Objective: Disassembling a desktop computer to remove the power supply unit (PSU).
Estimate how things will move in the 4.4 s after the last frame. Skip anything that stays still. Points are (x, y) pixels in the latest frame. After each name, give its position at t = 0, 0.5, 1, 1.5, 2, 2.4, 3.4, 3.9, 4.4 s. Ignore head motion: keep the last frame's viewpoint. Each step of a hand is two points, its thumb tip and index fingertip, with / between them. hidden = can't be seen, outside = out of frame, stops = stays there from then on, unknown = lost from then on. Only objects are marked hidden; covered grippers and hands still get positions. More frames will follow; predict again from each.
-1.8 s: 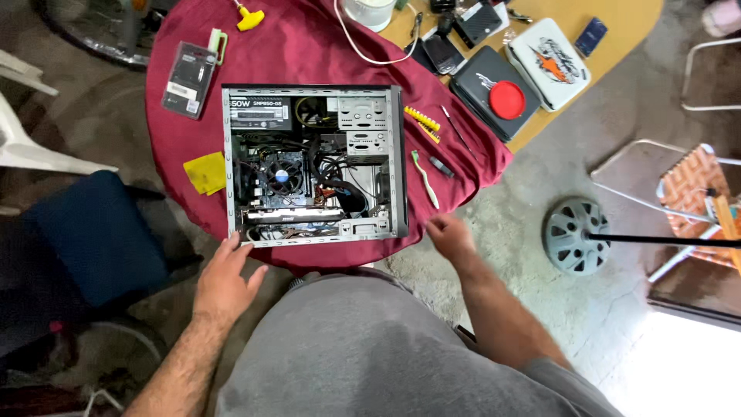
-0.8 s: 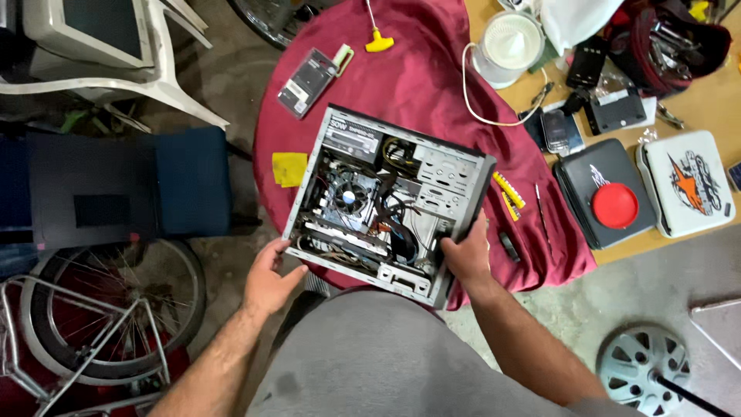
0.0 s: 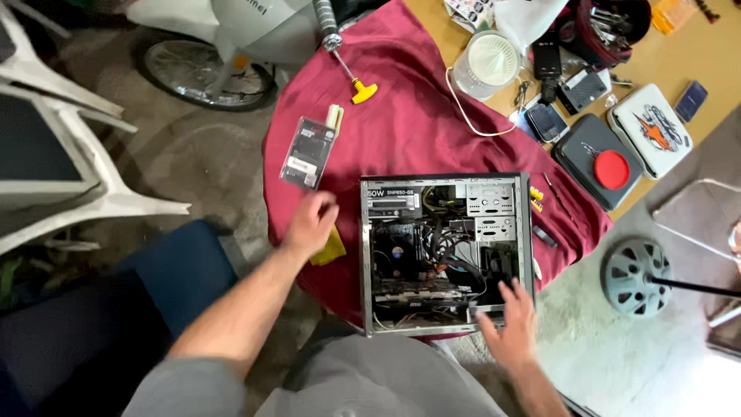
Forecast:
yellow T-handle screwdriver: (358, 85) (361, 84) (383, 98) (375, 279) (420, 389) (361, 366) (291, 213) stops
left hand: (336, 208)/(335, 202) (378, 113)/(383, 103) (378, 110)/(381, 107) (359, 290)/(353, 271) (395, 396)/(391, 363) (350, 372)/(355, 352) (290, 219)/(288, 209) stops
right hand: (480, 311)/(505, 282) (467, 328)/(484, 300) (462, 325)/(473, 299) (476, 336)/(485, 297) (479, 390)/(467, 385) (411, 355)/(407, 351) (362, 269)/(364, 261) (361, 264)/(362, 254) (359, 264)/(362, 255)

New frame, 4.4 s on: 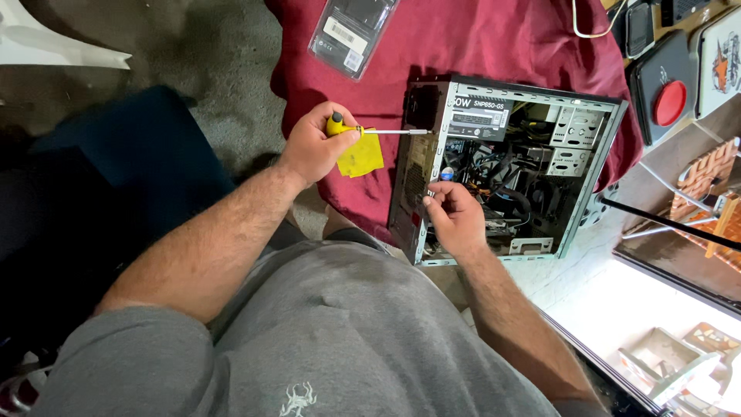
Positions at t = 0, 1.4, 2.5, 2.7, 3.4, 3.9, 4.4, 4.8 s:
left hand: (355, 136)/(353, 123) (354, 137)/(352, 117) (344, 110)/(335, 111) (349, 115)/(338, 103) (348, 131)/(344, 105) (336, 109)/(340, 93) (352, 155)/(348, 114) (348, 116)/(349, 87)
right hand: (427, 200)/(431, 188) (425, 198)/(429, 187) (411, 186)/(417, 184) (386, 139)/(381, 126) (387, 152)/(388, 138) (387, 181)/(387, 167) (397, 128)/(397, 131) (392, 141)/(393, 132)

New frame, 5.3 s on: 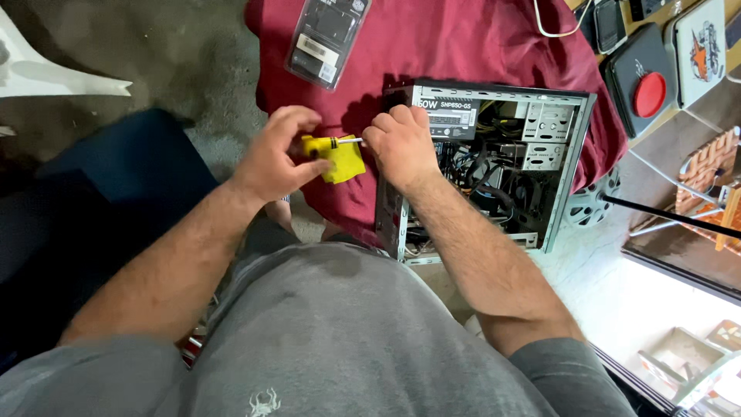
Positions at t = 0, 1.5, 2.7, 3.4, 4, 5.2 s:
yellow T-handle screwdriver: (332, 142) (334, 144) (331, 137) (328, 138) (399, 233) (446, 275)
left hand: (332, 159)/(316, 117) (313, 132)/(314, 117) (310, 141)/(303, 115) (312, 142)/(314, 126) (381, 136)/(384, 129) (405, 131)/(399, 133)
right hand: (368, 135)/(373, 139) (381, 135)/(367, 134) (390, 129)/(374, 133) (389, 134)/(375, 130) (459, 217)/(437, 221) (518, 270)/(493, 267)

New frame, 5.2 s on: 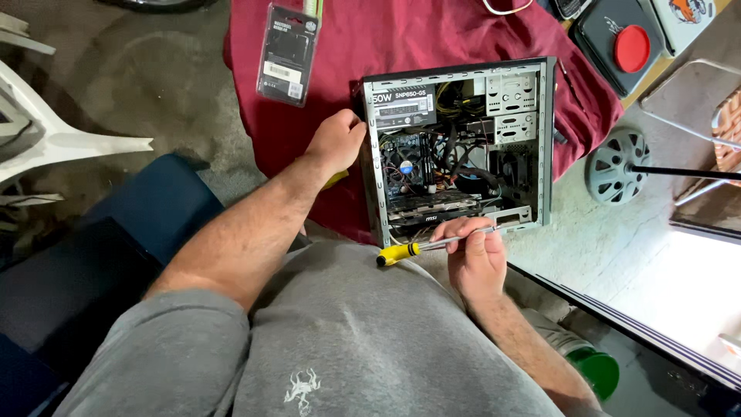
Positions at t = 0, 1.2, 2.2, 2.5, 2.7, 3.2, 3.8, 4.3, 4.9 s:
yellow T-handle screwdriver: (413, 249) (404, 252) (404, 247) (403, 247) (406, 248) (412, 255) (438, 251) (435, 232) (419, 230)
small metal screw: (365, 124) (371, 128) (372, 131) (366, 128) (341, 135) hidden hidden hidden (383, 3)
left hand: (363, 123)/(363, 127) (367, 127)/(369, 135) (368, 133)/(369, 125) (364, 131)/(364, 132) (346, 139)/(345, 134) (330, 169)/(333, 173) (308, 265)/(309, 265) (345, 63)/(348, 61) (373, 5)/(381, 6)
right hand: (482, 232)/(460, 235) (474, 234)/(450, 237) (475, 230)/(450, 233) (472, 228)/(448, 232) (475, 230)/(451, 234) (484, 243)/(461, 244) (507, 235)/(482, 238) (498, 216)/(474, 223) (489, 245)/(467, 246)

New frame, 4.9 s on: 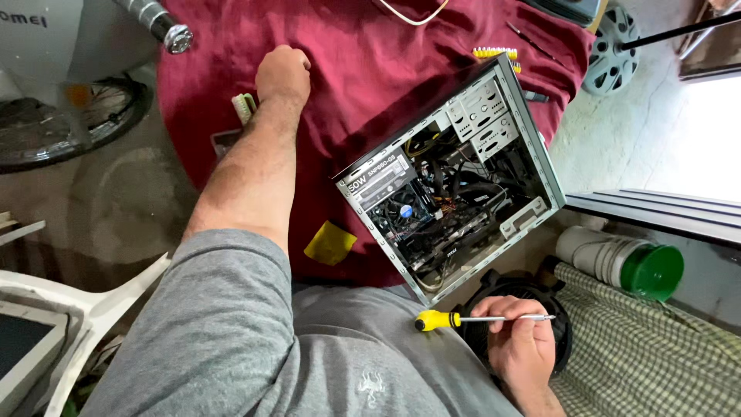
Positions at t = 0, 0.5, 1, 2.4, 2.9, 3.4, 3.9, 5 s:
yellow T-handle screwdriver: (454, 320) (408, 293) (308, 268) (287, 216) (283, 209) (291, 216) (288, 216) (288, 227)
clear blister pack with black card: (226, 145) (226, 145) (226, 145) (226, 145) (226, 145) (244, 160) (242, 160) hidden
small metal screw: (308, 66) hidden hidden hidden hidden hidden hidden (288, 76)
left hand: (300, 73)/(308, 69) (319, 184)/(322, 182) (301, 294)/(294, 271) (268, 230)/(265, 218) (259, 218)/(263, 212) (234, 205)/(230, 209) (247, 190)/(220, 184) (275, 59)/(269, 54)
right hand: (526, 315)/(505, 318) (463, 261)/(447, 273) (340, 223)/(329, 230) (317, 184)/(309, 190) (314, 183)/(306, 187) (315, 186)/(306, 193) (313, 188)/(306, 195) (311, 199)/(304, 206)

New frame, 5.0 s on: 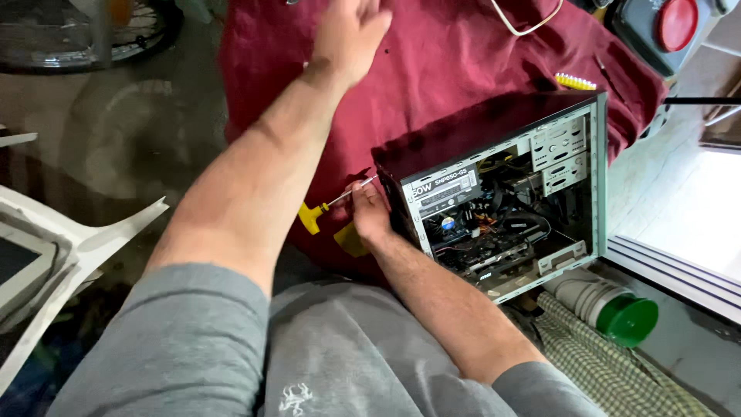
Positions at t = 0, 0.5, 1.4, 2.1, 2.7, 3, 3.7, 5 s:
yellow T-handle screwdriver: (324, 207) (329, 200) (329, 195) stops
left hand: (379, 29)/(372, 21) (313, 223)/(300, 195) (313, 221)/(310, 201) (313, 212)/(307, 194) (304, 204)/(287, 178) (304, 201)/(301, 189) (304, 202)/(300, 188) (294, 191)/(297, 183)
right hand: (354, 183)/(345, 189) (363, 176)/(353, 181) (370, 173)/(360, 175) (370, 168)/(359, 172) (370, 168)/(358, 172) (369, 168)/(359, 172) (365, 169)/(355, 175) (363, 167)/(353, 173)

